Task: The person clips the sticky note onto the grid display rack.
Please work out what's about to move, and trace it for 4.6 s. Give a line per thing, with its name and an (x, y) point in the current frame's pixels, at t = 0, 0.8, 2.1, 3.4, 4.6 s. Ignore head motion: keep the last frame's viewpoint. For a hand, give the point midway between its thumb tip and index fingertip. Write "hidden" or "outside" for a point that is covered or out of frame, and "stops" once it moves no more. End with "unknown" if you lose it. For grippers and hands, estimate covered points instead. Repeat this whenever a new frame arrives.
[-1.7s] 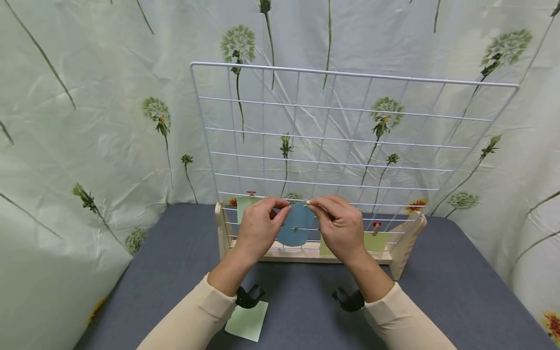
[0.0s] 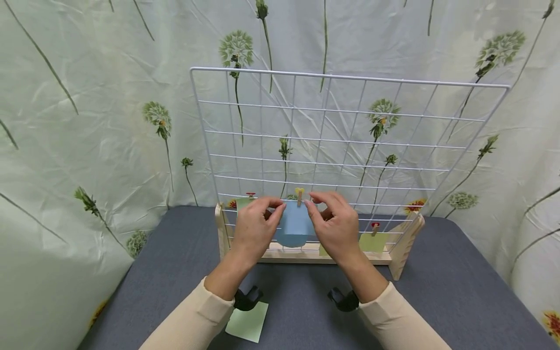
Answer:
light green square sticky note: (248, 321) (248, 321) (248, 321) (250, 320) (265, 317)
left hand: (282, 207) (275, 230) (248, 297) (240, 315) (250, 312)
right hand: (305, 201) (330, 228) (365, 280) (396, 315) (396, 320)

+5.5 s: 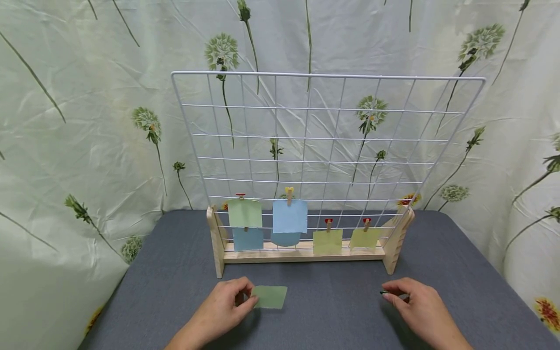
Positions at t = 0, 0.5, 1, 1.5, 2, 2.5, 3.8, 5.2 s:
light green square sticky note: (269, 297) (276, 290) (286, 277) (292, 269) (297, 264) (304, 258) (321, 235) (329, 221)
mini clothespin with green decoration: (384, 293) (386, 282) (383, 281) (380, 274) (375, 261) (369, 253) (362, 234) (349, 211)
left hand: (255, 302) (260, 295) (270, 284) (277, 277) (282, 271) (290, 265) (309, 239) (320, 224)
right hand: (382, 296) (384, 283) (381, 282) (382, 276) (376, 263) (370, 254) (365, 236) (352, 213)

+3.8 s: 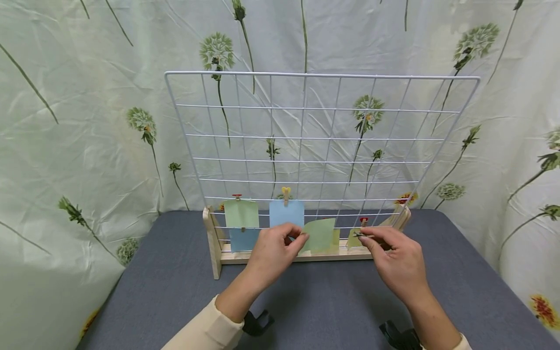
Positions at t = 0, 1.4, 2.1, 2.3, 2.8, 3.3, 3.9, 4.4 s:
light green square sticky note: (318, 235) (325, 222) (328, 219) (327, 218) (327, 218) (326, 218) (326, 217) hidden
mini clothespin with green decoration: (359, 234) (346, 211) (340, 206) (337, 204) (335, 202) (334, 201) (333, 200) hidden
left hand: (306, 239) (317, 224) (321, 220) stops
right hand: (362, 236) (349, 213) (341, 205) (339, 203) (336, 201) stops

